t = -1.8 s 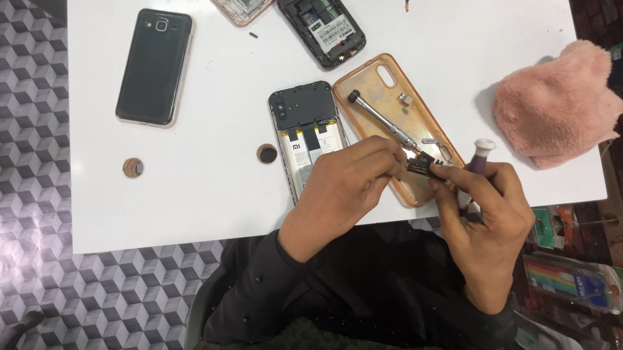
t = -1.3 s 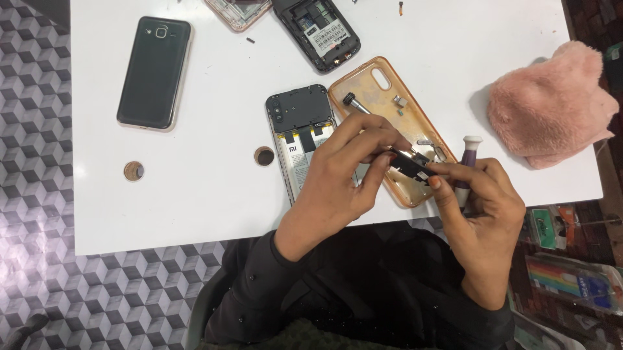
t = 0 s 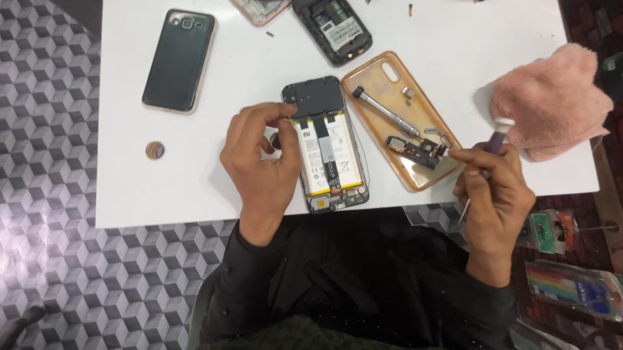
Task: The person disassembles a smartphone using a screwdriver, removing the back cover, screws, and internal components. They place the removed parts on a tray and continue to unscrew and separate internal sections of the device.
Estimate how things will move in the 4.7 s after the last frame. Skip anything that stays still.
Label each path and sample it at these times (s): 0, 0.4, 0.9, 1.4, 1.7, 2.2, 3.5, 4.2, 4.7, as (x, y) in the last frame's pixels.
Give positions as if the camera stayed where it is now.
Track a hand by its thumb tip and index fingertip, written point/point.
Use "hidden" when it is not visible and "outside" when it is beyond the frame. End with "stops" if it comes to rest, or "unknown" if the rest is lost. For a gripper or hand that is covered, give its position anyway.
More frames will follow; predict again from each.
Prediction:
purple screwdriver with white cap: (490, 156) (521, 227) (450, 244) (424, 253) (422, 254) (430, 236) (368, 188) (364, 201) (339, 219)
left hand: (283, 119)/(290, 109) (283, 253)/(289, 260) (336, 308)/(337, 294) (346, 296)/(346, 292) (349, 298)/(349, 300) (345, 292)/(349, 282) (339, 208)/(355, 179) (335, 214)/(359, 177) (330, 221)/(358, 178)
right hand: (469, 164)/(457, 156) (501, 239)/(487, 234) (445, 252)/(437, 241) (417, 260)/(412, 249) (422, 265)/(403, 251) (392, 232)/(384, 219) (372, 208)/(360, 193) (372, 219)/(365, 203) (361, 216)/(364, 206)

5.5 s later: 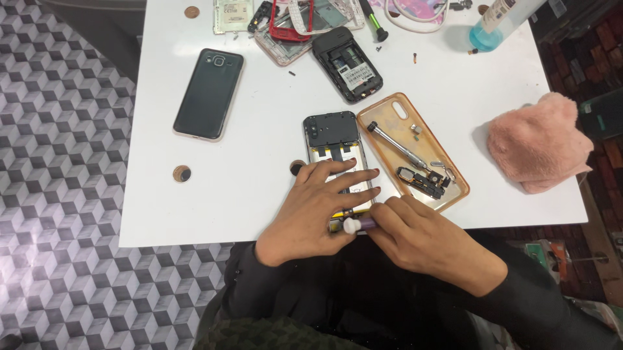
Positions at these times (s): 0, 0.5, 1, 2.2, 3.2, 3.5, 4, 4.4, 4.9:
purple screwdriver with white cap: (364, 224) (405, 191) (454, 167) hidden (386, 87) (380, 91) (380, 98) (376, 105) (377, 100)
translucent orange phone case: (413, 155) (413, 155) (411, 145) (421, 108) (450, 89) stops
left hand: (352, 230)/(378, 195) (360, 227)/(378, 197) (360, 219)/(379, 187) (336, 116)/(340, 100) (344, 136)/(348, 106) (346, 136)/(346, 109) stops
right hand: (377, 233)/(378, 222) (385, 222)/(383, 205) (412, 185)/(414, 175) (434, 127)/(408, 87) (373, 106)/(404, 67) (370, 105)/(398, 66) (370, 116)/(399, 79) (382, 117)/(388, 90) (378, 112)/(394, 78)

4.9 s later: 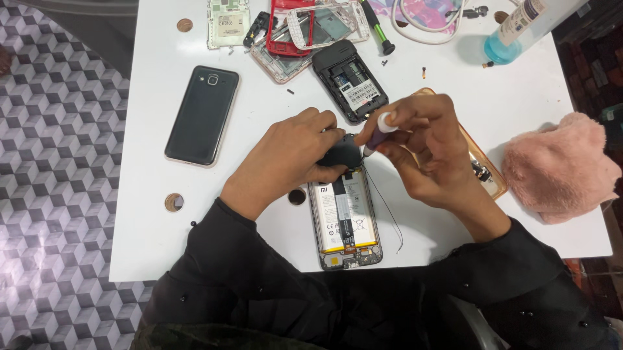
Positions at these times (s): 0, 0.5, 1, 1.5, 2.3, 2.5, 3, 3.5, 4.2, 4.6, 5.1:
left hand: (341, 172)/(339, 140) (343, 172)/(343, 127) (345, 171)/(345, 123) (345, 173)/(342, 124) (344, 172)/(340, 126) (344, 170)/(339, 125) (343, 169)/(338, 127) (343, 170)/(336, 129) (341, 170)/(333, 134) stops
right hand: (376, 148)/(394, 119) (364, 162)/(389, 132) (367, 171)/(401, 130) (375, 150)/(389, 122) (368, 158)/(399, 117) (371, 149)/(397, 112) (372, 154)/(402, 118) (385, 158)/(400, 122) (373, 146)/(400, 117) (374, 150)/(404, 118) (379, 148)/(400, 116)

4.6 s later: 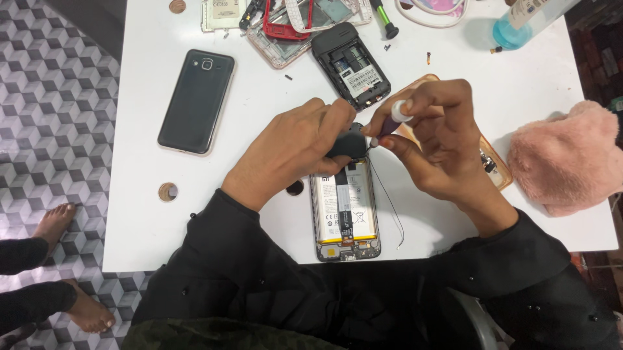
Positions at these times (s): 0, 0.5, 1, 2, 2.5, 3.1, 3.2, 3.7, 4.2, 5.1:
purple screwdriver with white cap: (387, 126) (385, 124) (401, 123) (395, 133) (396, 126) (393, 124) (392, 124) (383, 131) (395, 120) (387, 125)
left hand: (347, 161)/(339, 122) (346, 161)/(340, 123) (348, 160)/(344, 134) (351, 160)/(359, 145) (350, 154)/(354, 150) (350, 156)/(363, 144) (351, 157)/(361, 144) (343, 161)/(359, 118) (345, 164)/(354, 118) (349, 158)/(356, 126)
right hand: (379, 141)/(411, 107) (384, 139)/(407, 105) (401, 132)/(433, 97) (372, 148)/(419, 111) (389, 141)/(416, 114) (387, 145)/(419, 105) (389, 142)/(416, 105) (377, 149)/(399, 122) (381, 139)/(420, 100) (373, 149)/(366, 94)

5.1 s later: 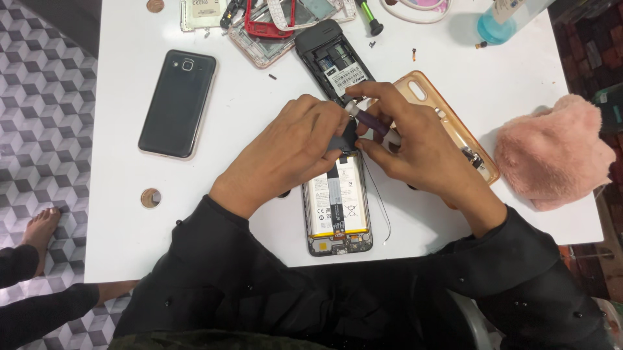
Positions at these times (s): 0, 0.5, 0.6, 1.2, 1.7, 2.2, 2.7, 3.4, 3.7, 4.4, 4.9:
purple screwdriver with white cap: (372, 122) (372, 116) (373, 116) (372, 115) (376, 73) (366, 94) (369, 132) (412, 87) (398, 72) (358, 94) (333, 93)
small black speaker module: hidden hidden hidden hidden (372, 140) (342, 139) (338, 146) (372, 129) stops
black motherboard cover plate: (342, 137) (340, 137) (340, 137) (332, 136) (333, 137) (329, 136) (327, 136) (333, 139) (333, 139) (332, 141) (328, 142)
left hand: (335, 156)/(341, 124) (339, 160)/(338, 125) (341, 159)/(336, 125) (329, 156)/(321, 112) (325, 158)/(317, 116) (322, 158)/(317, 117) (324, 160)/(314, 111) (324, 159)/(320, 119) (323, 160)/(320, 119) (323, 163)/(317, 112) (321, 164)/(316, 105)
right hand: (360, 146)/(349, 91) (379, 130)/(358, 85) (381, 130)/(360, 85) (370, 129)/(362, 85) (364, 88)/(399, 39) (357, 101)/(351, 53) (359, 145)/(345, 74) (390, 93)/(395, 63) (378, 83)/(401, 50) (342, 102)/(384, 71) (331, 107)/(346, 68)

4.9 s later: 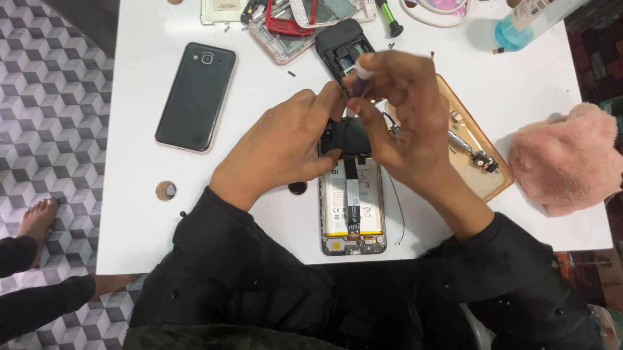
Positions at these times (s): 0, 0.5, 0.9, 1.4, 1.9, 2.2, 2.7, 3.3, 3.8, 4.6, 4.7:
purple screwdriver with white cap: (358, 87) (358, 97) (358, 101) (364, 95) (365, 103) (362, 98) (371, 102) (374, 100) (382, 88) (412, 97) (407, 94)
black motherboard cover plate: (346, 137) (350, 136) (352, 139) (353, 138) (354, 138) (350, 138) (350, 136) (350, 136) (353, 135) (359, 115) (362, 114)
left hand: (337, 160)/(337, 99) (337, 158)/(337, 96) (340, 157)/(336, 119) (340, 161)/(338, 119) (348, 158)/(338, 119) (346, 158)/(340, 117) (346, 157)/(337, 117) (346, 157)/(336, 119) (342, 156)/(336, 119) (351, 146)/(344, 98) (354, 145)/(345, 94)
right hand: (354, 101)/(375, 62) (357, 110)/(378, 82) (350, 119)/(375, 78) (350, 117)/(378, 70) (353, 118)/(379, 87) (357, 116)/(380, 74) (359, 121)/(393, 83) (364, 118)/(394, 84) (372, 102)/(409, 64) (382, 106)/(377, 92) (381, 109)/(373, 87)

